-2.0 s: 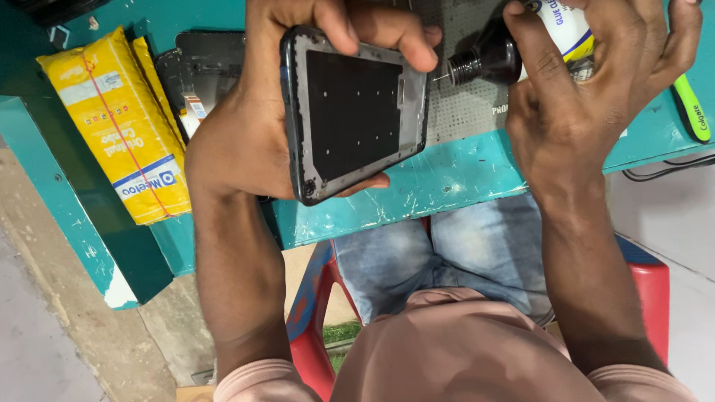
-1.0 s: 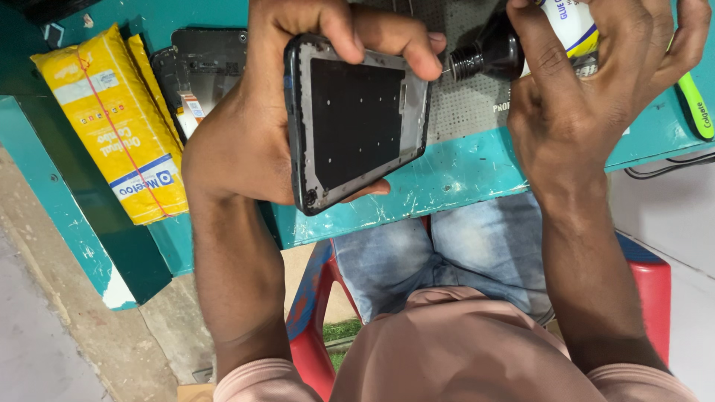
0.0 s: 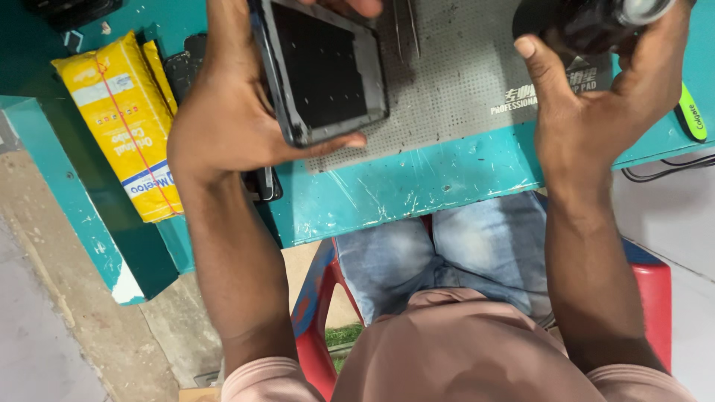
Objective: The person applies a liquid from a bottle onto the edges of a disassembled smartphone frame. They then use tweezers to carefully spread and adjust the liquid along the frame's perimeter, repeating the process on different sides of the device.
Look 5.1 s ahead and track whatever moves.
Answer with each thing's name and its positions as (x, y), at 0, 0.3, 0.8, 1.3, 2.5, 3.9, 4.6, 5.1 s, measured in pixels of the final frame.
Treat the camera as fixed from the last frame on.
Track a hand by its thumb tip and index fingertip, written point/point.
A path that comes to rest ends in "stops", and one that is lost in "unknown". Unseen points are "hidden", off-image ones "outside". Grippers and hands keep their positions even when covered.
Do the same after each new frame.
disassembled smartphone frame: (322, 67) (307, 62) (310, 61) (312, 60) (345, 80) (371, 50) (380, 50) (380, 60)
dark glue cleaner bottle: (592, 20) outside stops
metal tweezers: (406, 25) (406, 25) outside (523, 105) (538, 102) (480, 147) (471, 138) (483, 146)
left hand: (369, 145)/outside (357, 138)/outside (356, 139)/outside (351, 135)/outside (372, 146)/(337, 31) (395, 132)/(362, 10) (406, 128)/(380, 9) (399, 135)/(379, 11)
right hand: (523, 71)/outside (520, 84)/(623, 28) (386, 4)/outside (451, 122)/(472, 97) (463, 95)/(481, 41) (431, 149)/(434, 116) (424, 139)/(429, 105) (433, 144)/(430, 107)

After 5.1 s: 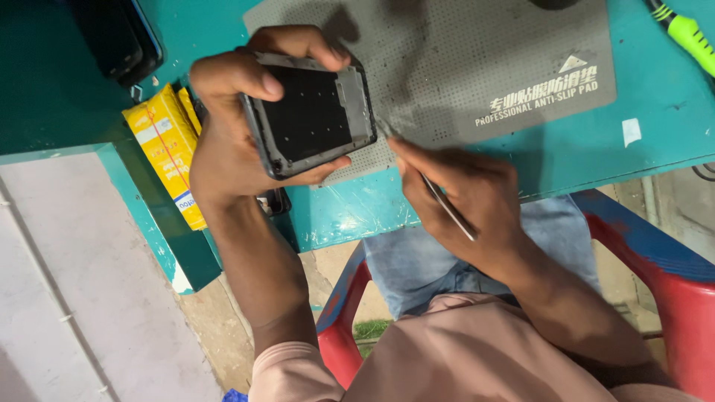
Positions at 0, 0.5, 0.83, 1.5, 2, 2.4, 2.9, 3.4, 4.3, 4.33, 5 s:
metal tweezers: (429, 184) (428, 205) (429, 199) (415, 140) (427, 190) (435, 190) (465, 160) (430, 188) (439, 199) stops
left hand: (358, 169)/(272, 87) (360, 169)/(273, 86) (359, 167)/(275, 81) (359, 163)/(267, 76) (354, 169)/(267, 85) (355, 171)/(269, 86) (359, 170)/(268, 91) (359, 169)/(272, 87) (361, 172)/(269, 94) (360, 172)/(269, 95) (359, 175)/(278, 101)
right hand: (405, 172)/(395, 138) (406, 183)/(398, 150) (406, 177)/(395, 141) (402, 139)/(394, 109) (399, 167)/(391, 136) (403, 166)/(396, 139) (428, 157)/(411, 140) (406, 178)/(396, 145) (415, 186)/(411, 154) stops

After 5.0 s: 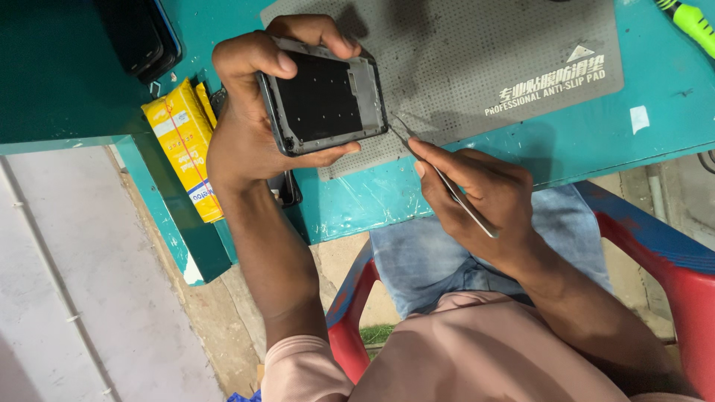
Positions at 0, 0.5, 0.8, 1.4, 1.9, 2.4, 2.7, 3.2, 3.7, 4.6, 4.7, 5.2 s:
metal tweezers: (442, 179) (441, 178) (438, 176) (429, 151) (421, 116) (423, 109) (426, 107) (481, 212) (505, 202) (524, 203) (524, 203) (509, 201)
left hand: (368, 151)/(296, 67) (368, 151)/(295, 68) (368, 150)/(295, 66) (366, 148)/(283, 62) (365, 148)/(285, 64) (366, 149)/(285, 64) (367, 148)/(283, 63) (364, 148)/(280, 69) stops
right hand: (419, 166)/(415, 135) (418, 166)/(416, 135) (416, 165)/(413, 132) (401, 129)/(396, 98) (402, 113)/(396, 85) (400, 99)/(397, 68) (398, 99)/(398, 67) (458, 200)/(454, 172) (475, 187)/(474, 157) (496, 185)/(497, 158) (496, 186)/(498, 159) (484, 188)/(482, 161)

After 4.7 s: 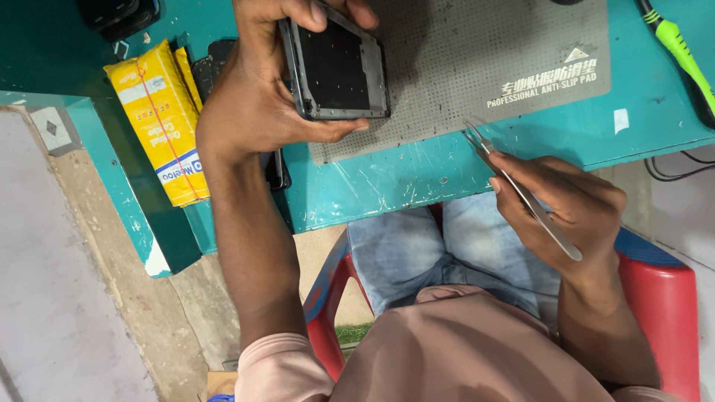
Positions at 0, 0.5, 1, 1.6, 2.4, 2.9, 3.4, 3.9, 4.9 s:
metal tweezers: (522, 191) (508, 189) (509, 196) (521, 182) (519, 214) (536, 234) (606, 156) (598, 166) (446, 7)
left hand: (375, 128)/(315, 27) (375, 127)/(313, 27) (373, 127)/(311, 27) (375, 127)/(312, 26) (371, 126)/(313, 24) (356, 112)/outside (370, 120)/(316, 25) (368, 117)/(313, 19) (370, 127)/(310, 19)
right hand: (494, 175)/(500, 148) (482, 177)/(487, 149) (485, 179)/(488, 156) (499, 163)/(509, 140) (507, 206)/(511, 196) (524, 230)/(533, 222) (592, 129)/(607, 116) (587, 146)/(599, 134) (400, 34)/(407, 19)

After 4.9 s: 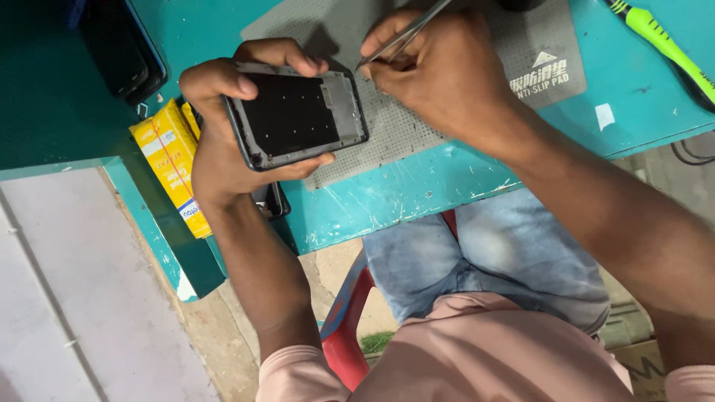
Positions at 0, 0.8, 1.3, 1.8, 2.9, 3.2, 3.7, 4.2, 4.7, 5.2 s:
metal tweezers: (404, 33) (382, 39) (385, 50) (383, 51) (390, 49) (388, 51) (389, 52) (386, 53) (391, 55) (392, 55)
left hand: (340, 160)/(249, 87) (342, 164)/(264, 90) (345, 163)/(268, 92) (340, 159)/(258, 77) (344, 162)/(260, 93) stops

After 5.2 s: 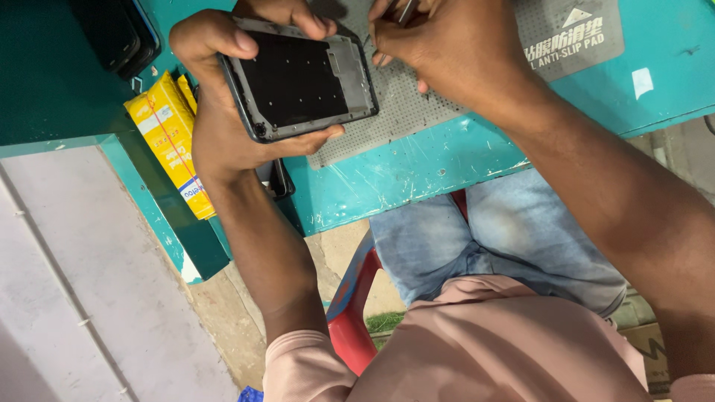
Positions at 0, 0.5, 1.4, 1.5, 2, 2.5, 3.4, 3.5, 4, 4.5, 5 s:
metal tweezers: (403, 13) (402, 18) (406, 24) (402, 22) (408, 24) (405, 27) (405, 33) (406, 41) stops
right hand: (380, 29)/(381, 22) (383, 37)/(379, 32) (385, 59)/(379, 50) (382, 53)/(382, 47) (377, 72)/(376, 64) (385, 75)/(381, 65) (380, 80)/(378, 72) (388, 94)/(382, 85) (390, 101)/(382, 91) stops

